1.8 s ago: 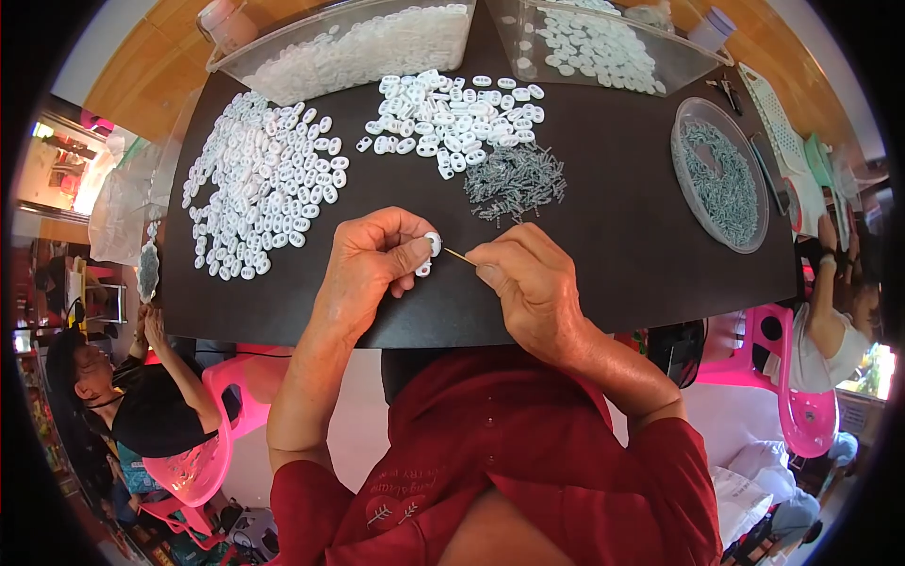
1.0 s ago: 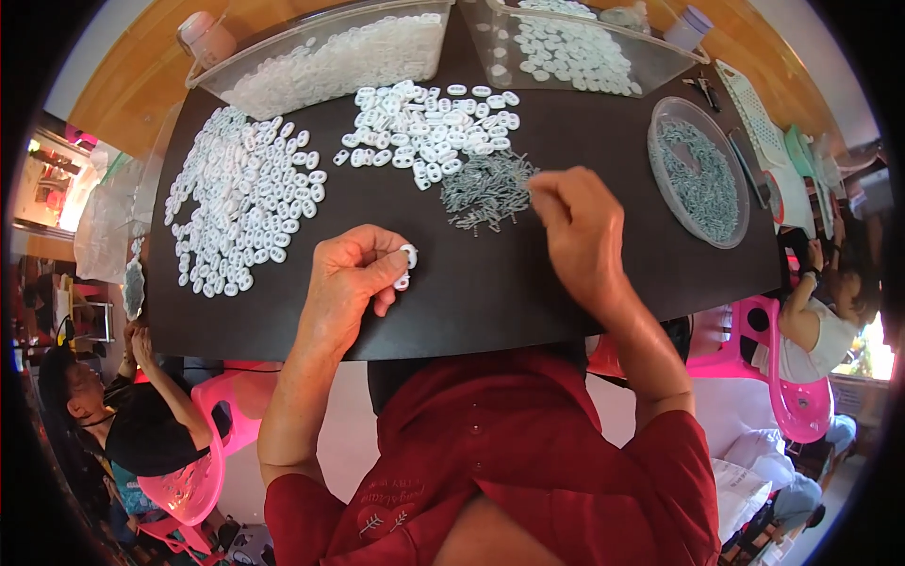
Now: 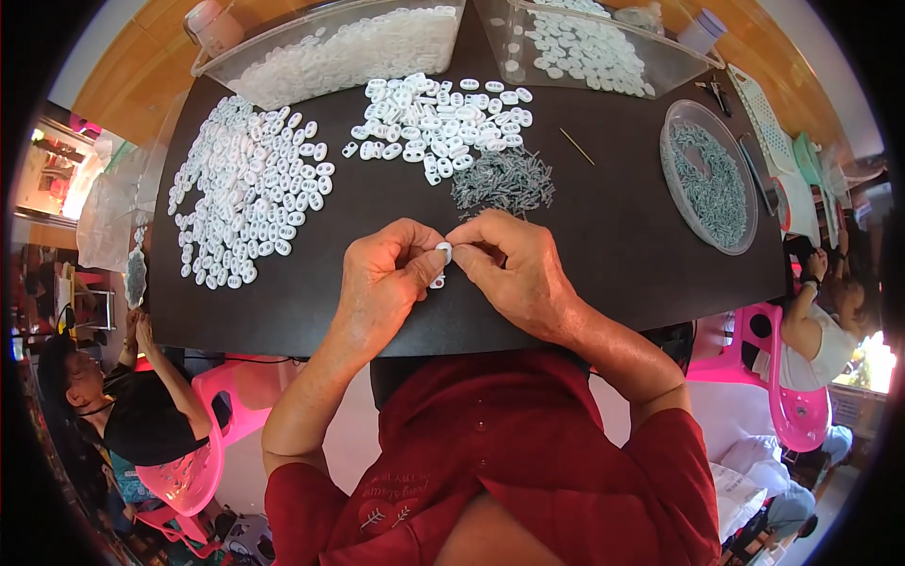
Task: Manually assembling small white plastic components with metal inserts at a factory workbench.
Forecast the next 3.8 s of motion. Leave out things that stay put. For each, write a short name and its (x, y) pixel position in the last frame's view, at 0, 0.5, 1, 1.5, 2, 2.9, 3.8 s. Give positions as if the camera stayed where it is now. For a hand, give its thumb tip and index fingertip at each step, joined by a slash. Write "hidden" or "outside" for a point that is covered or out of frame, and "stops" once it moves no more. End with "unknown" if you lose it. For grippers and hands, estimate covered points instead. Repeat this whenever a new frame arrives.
white oval plastic cord-lock shell: (444, 253) (437, 247) (431, 242) (423, 243) stops
small white plastic cord-lock slider: (437, 280) (432, 275) (423, 268) (410, 252) (414, 256) (424, 263) hidden
small grey spring insert: (472, 232) (461, 244) (456, 245) (448, 251) (442, 250) (437, 259) (435, 262)
left hand: (444, 253)/(442, 255) (438, 248)/(437, 251) (428, 247)/(429, 239) (407, 255)/(412, 237) (414, 248)/(416, 239) (431, 266)/(427, 252) unknown
right hand: (465, 251)/(463, 250) (477, 249)/(476, 244) (472, 246)/(469, 242) (463, 251)/(457, 248) (454, 250)/(450, 248) (448, 262)/(447, 256) (443, 266)/(441, 261)

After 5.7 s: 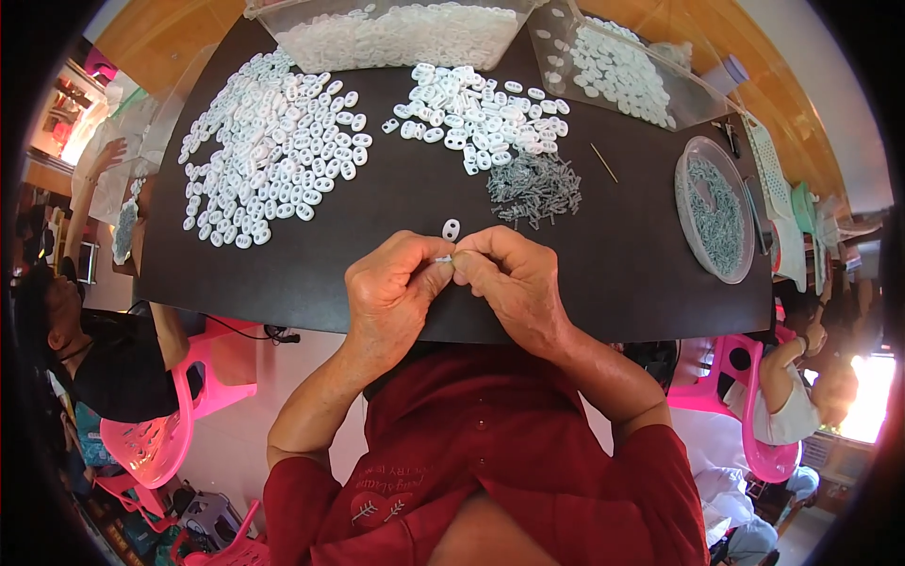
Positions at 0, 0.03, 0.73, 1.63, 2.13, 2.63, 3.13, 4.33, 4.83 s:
white oval plastic cord-lock shell: (451, 229) (451, 229) hidden hidden hidden hidden (606, 291) (540, 261) (521, 253)
small white plastic cord-lock slider: (443, 259) (441, 257) (412, 251) (580, 250) (566, 253) (571, 263) (572, 273) (505, 263) (494, 260)
small grey spring insert: (452, 258) (451, 255) (425, 250) (584, 252) (569, 255) (573, 266) (581, 279) (520, 264) (508, 261)
left hand: (449, 265)/(449, 252) (447, 265)/(446, 252) (415, 256)/(414, 237) (583, 259)/(582, 233) (571, 261)/(566, 236) (573, 271)/(573, 248) (578, 284)/(576, 263) (510, 276)/(515, 252) (501, 267)/(504, 249)
right hand: (466, 258)/(462, 260) (464, 258)/(461, 259) (452, 254)/(461, 248) (487, 340)/(510, 336) (468, 372)/(494, 368) (487, 386)/(498, 381) (609, 294)/(601, 275) (552, 247)/(532, 243) (531, 253)/(520, 235)

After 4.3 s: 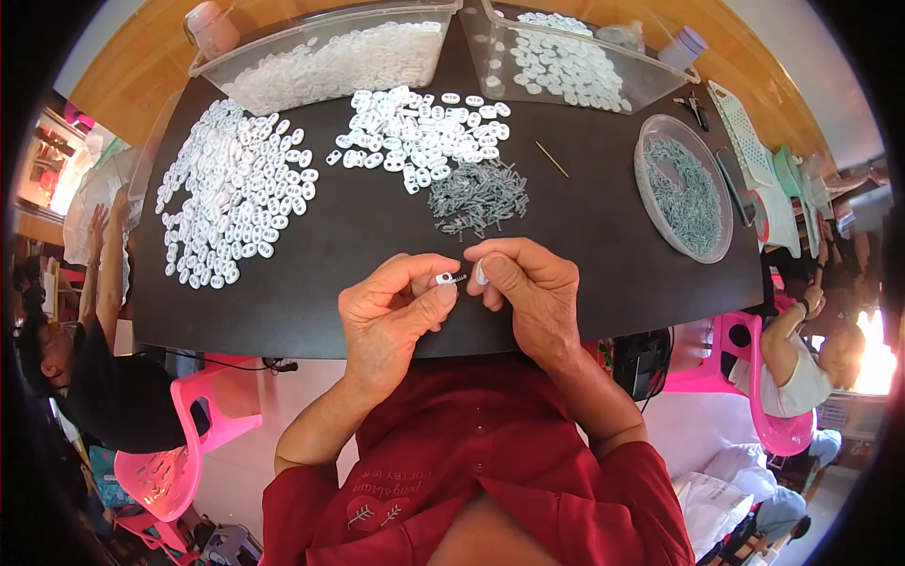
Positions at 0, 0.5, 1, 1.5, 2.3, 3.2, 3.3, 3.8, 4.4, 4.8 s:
white oval plastic cord-lock shell: (481, 272) (464, 266) (455, 263) (443, 264) (432, 268) (428, 268) (429, 269) (422, 270) (415, 276) (405, 282)
small white plastic cord-lock slider: (444, 279) (435, 277) (431, 278) (423, 279) (423, 275) (428, 280) (429, 281) (423, 281) (417, 288) (408, 293)
small grey spring insert: (460, 277) (449, 276) (443, 274) (433, 273) hidden hidden hidden hidden hidden hidden
left hand: (451, 290)/(453, 266) (442, 283)/(444, 265) (439, 280)/(440, 268) (430, 283)/(430, 268) (425, 281)/(421, 250) (416, 276)/(418, 253) (415, 276)/(419, 254) (412, 282)/(413, 252) (403, 284)/(405, 258) (392, 291)/(396, 268)
right hand: (492, 256)/(473, 254) (475, 264)/(462, 248) (468, 260)/(460, 247) (456, 264)/(451, 251) (448, 272)/(440, 254) (435, 290)/(435, 255) (436, 289)/(435, 256) (428, 294)/(429, 255) (421, 295)/(422, 258) (413, 294)/(411, 263)

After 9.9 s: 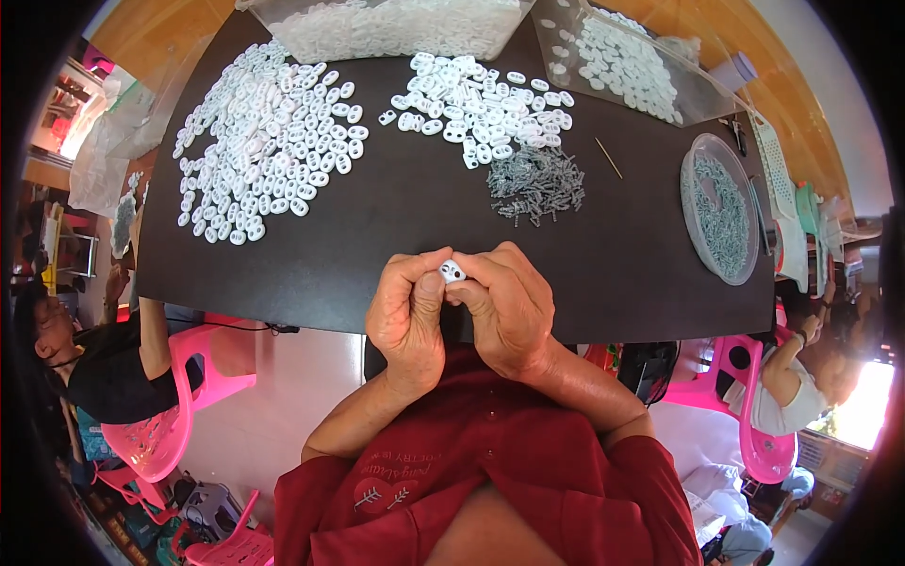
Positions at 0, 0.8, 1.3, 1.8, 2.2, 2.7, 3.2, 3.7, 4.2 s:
left hand: (437, 273)/(444, 253) (434, 250)/(443, 242) (442, 255)/(441, 245) (454, 276)/(445, 243) (440, 265)/(449, 249) (448, 274)/(448, 287) (451, 268)/(459, 244) (446, 258)/(453, 238) (441, 259)/(448, 245)
right hand: (457, 276)/(461, 255) (471, 270)/(460, 258) (469, 264)/(458, 259) (471, 256)/(463, 260) (470, 258)/(464, 266) (473, 269)/(472, 276) (467, 264)/(471, 271) (469, 260)/(467, 261) (461, 265)/(459, 263)

